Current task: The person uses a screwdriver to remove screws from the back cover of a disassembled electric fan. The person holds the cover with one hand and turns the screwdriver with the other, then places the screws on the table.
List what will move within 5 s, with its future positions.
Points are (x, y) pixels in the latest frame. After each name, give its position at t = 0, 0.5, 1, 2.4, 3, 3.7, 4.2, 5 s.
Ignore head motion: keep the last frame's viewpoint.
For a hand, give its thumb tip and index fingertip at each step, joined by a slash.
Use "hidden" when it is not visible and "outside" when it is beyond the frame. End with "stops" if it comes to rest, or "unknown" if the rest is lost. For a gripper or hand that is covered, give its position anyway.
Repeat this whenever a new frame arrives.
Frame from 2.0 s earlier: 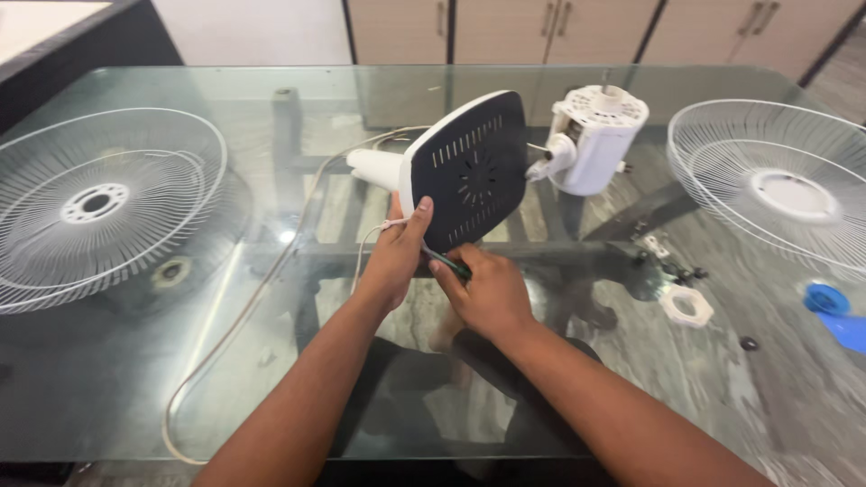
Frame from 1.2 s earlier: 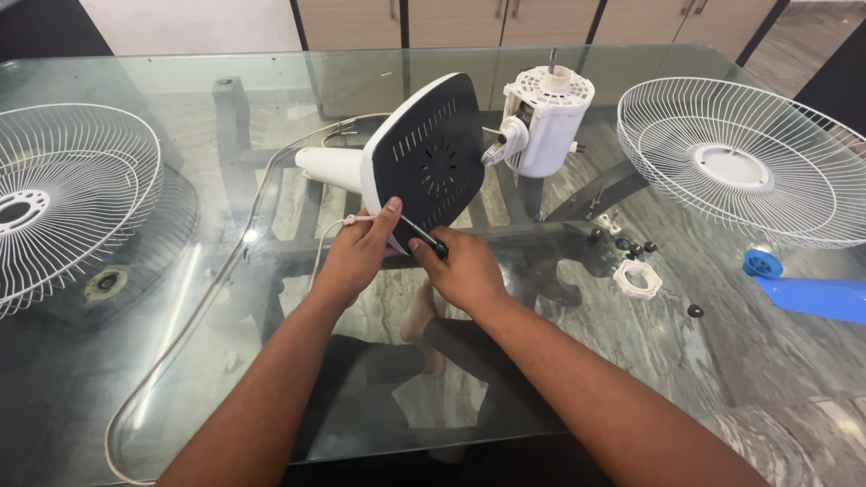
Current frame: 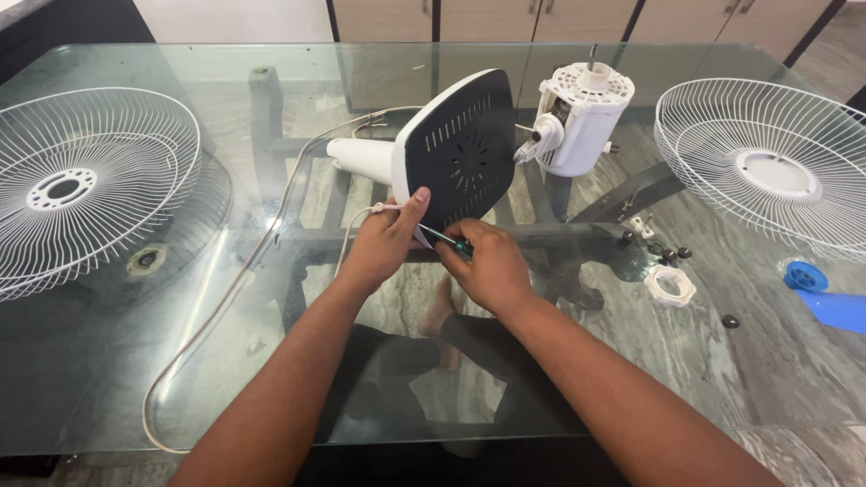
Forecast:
white fan base with black vented cover: (456, 154) (456, 152) (457, 152) (421, 152) stops
green-handled screwdriver: (451, 242) (453, 244) (459, 239) (586, 194) (591, 175) (664, 193) (637, 213) (620, 213)
left hand: (418, 190)/(432, 211) (418, 190)/(431, 207) (419, 191)/(431, 207) (362, 163)/(379, 199) (361, 164)/(381, 192) (360, 165)/(373, 201) (360, 168)/(371, 203) (359, 166)/(373, 197)
right hand: (440, 247)/(450, 235) (442, 250)/(448, 240) (454, 242)/(455, 233) (580, 206)/(585, 201) (574, 174)/(584, 187) (644, 220)/(649, 214) (623, 252)/(630, 238) (610, 235)/(610, 230)

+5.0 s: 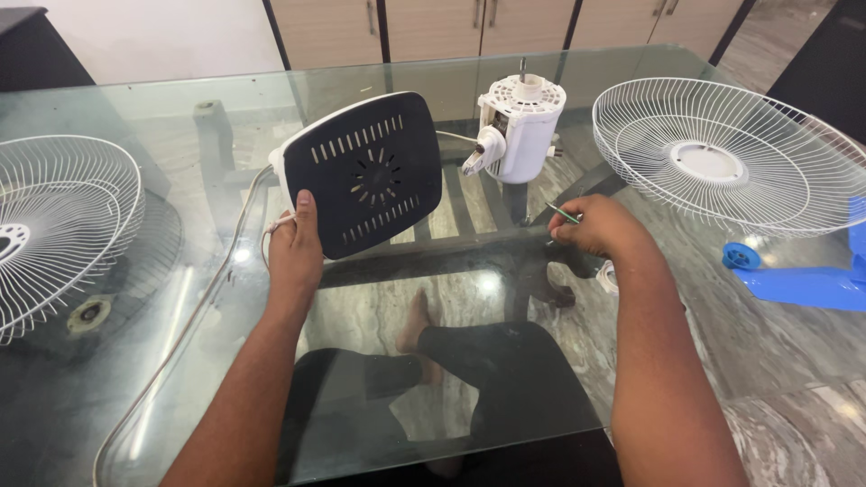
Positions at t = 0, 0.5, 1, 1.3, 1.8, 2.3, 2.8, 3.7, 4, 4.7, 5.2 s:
green-handled screwdriver: (566, 215) (540, 222) (528, 218) (463, 219) (441, 227) (449, 221) (445, 223) (445, 225) (442, 227) (440, 239) (449, 234)
small black rubber foot with screw: hidden hidden hidden hidden hidden (433, 239) (428, 243) (425, 243) (418, 241) (408, 242) (410, 239)
left hand: (303, 195)/(323, 223) (313, 200)/(326, 258) (387, 267)/(385, 298) (416, 263)/(416, 234) (418, 257)/(417, 239) (411, 248)/(414, 238) (418, 254)/(418, 243) (416, 255)/(417, 246) (414, 254)/(413, 245) (409, 252)/(409, 231) (405, 248)/(409, 236)
right hand: (559, 237)/(559, 232) (539, 238)/(547, 233) (522, 242)/(534, 241) (452, 236)/(449, 237) (425, 239)/(423, 248) (442, 217)/(427, 240) (433, 226)/(425, 245) (436, 226)/(428, 243) (428, 234)/(423, 244) (417, 247)/(411, 236) (418, 251)/(418, 242)

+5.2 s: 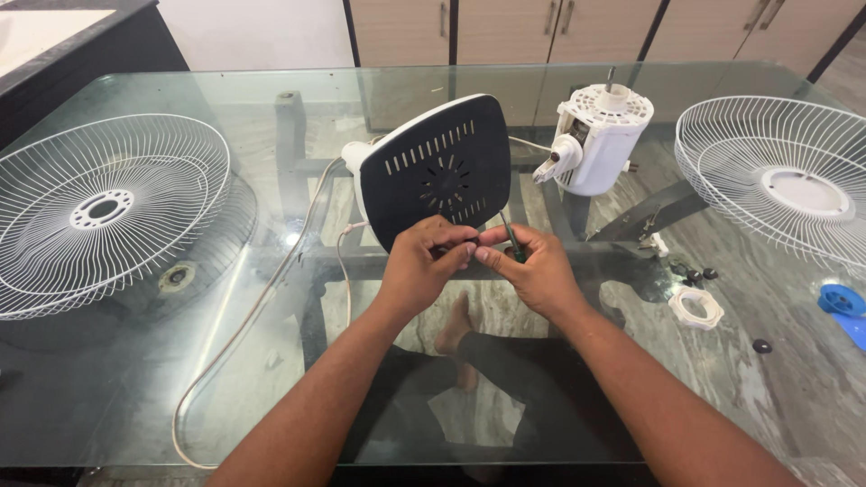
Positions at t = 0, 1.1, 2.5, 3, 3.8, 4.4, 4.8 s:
green-handled screwdriver: (514, 239) (396, 154) (403, 143) (412, 153) (408, 158) (398, 159) (398, 161)
small black rubber foot with screw: (475, 239) hidden (372, 162) (365, 163) stops
left hand: (470, 249)/(475, 237) (325, 150)/(344, 127) (362, 161)/(365, 146) (358, 161)/(358, 134) (369, 172)/(368, 139) stops
right hand: (482, 253)/(482, 243) (376, 163)/(377, 149) (380, 165)/(396, 164) (393, 168)/(411, 168) (396, 168)/(404, 154) (389, 168)/(393, 153) (405, 173)/(394, 155)

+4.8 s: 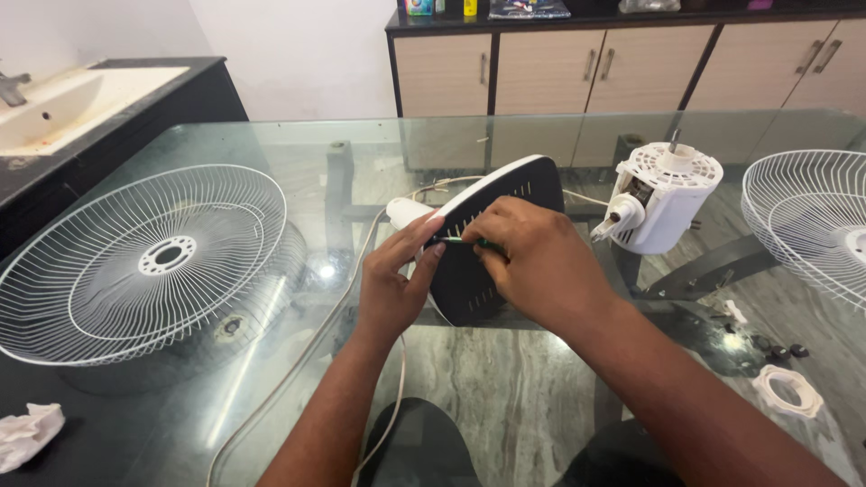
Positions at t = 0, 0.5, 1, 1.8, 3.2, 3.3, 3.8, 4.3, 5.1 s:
green-handled screwdriver: (476, 242) (478, 242) (458, 243) (467, 249) (450, 243) (467, 251) stops
left hand: (441, 248)/(441, 215) (443, 250)/(442, 216) (442, 249)/(441, 215) (438, 249)/(439, 214) (437, 249)/(420, 202) (438, 249)/(422, 202) (438, 251)/(435, 215) (437, 249)/(433, 228) (440, 250)/(440, 228)
right hand: (483, 254)/(473, 236) (481, 253)/(473, 236) (463, 252)/(470, 244) (471, 265)/(484, 243) (456, 252)/(485, 245) (459, 264)/(476, 236) (458, 256)/(481, 239) (463, 259)/(490, 255) (462, 264)/(490, 258)

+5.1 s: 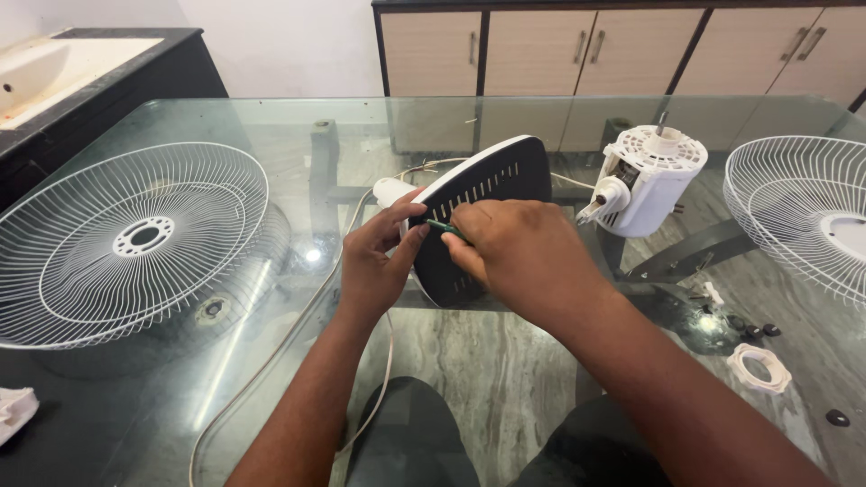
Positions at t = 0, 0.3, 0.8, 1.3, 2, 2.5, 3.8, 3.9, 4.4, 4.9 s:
white fan base with black vented cover: (476, 214) (479, 215) (479, 214) (479, 213) (464, 180) (476, 184) (466, 211) (468, 209) stops
green-handled screwdriver: (449, 229) (453, 231) (452, 234) (453, 233) (455, 218) (456, 220) (462, 212) (462, 215) (459, 211) (453, 207)
small black rubber foot with screw: (419, 219) (420, 221) (420, 222) (421, 220) (417, 216) (420, 209) (408, 195) stops
left hand: (423, 230)/(424, 208) (423, 231)/(424, 212) (423, 231)/(424, 210) (429, 233)/(419, 192) (419, 225)/(409, 187) (420, 219)/(418, 171) (411, 208)/(406, 166) stops
right hand: (445, 243)/(473, 237) (455, 249)/(470, 224) (448, 247)/(471, 231) (453, 250)/(463, 225) (462, 236)/(469, 213) (450, 233)/(461, 213) (460, 230)/(462, 203) (460, 236)/(465, 207) (454, 227)/(463, 206) (448, 223)/(450, 199)

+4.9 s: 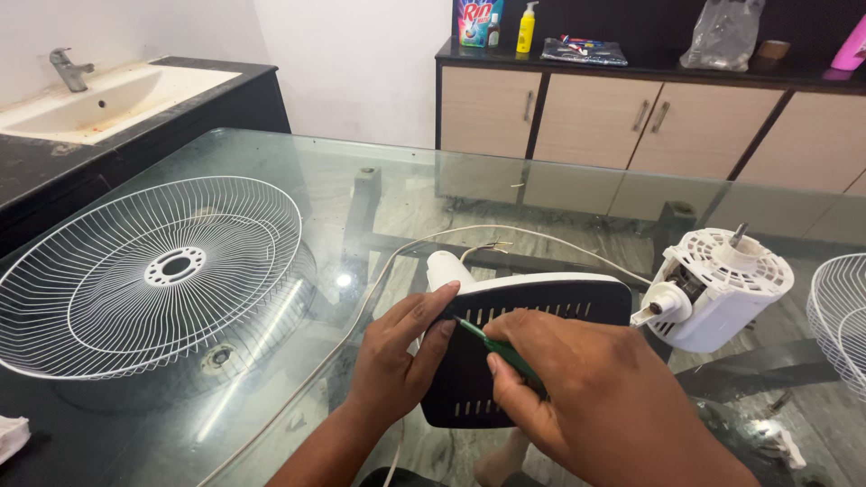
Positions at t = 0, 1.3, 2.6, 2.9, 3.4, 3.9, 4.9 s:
green-handled screwdriver: (502, 350) (500, 354) (492, 344) (492, 351) (473, 333) (471, 338) (492, 354)
right hand: (494, 371)/(500, 338) (496, 374)/(507, 348) (495, 362)/(525, 372) (486, 370)/(507, 358) (486, 358)/(515, 377) (487, 386)/(493, 355) (478, 372)/(498, 339)

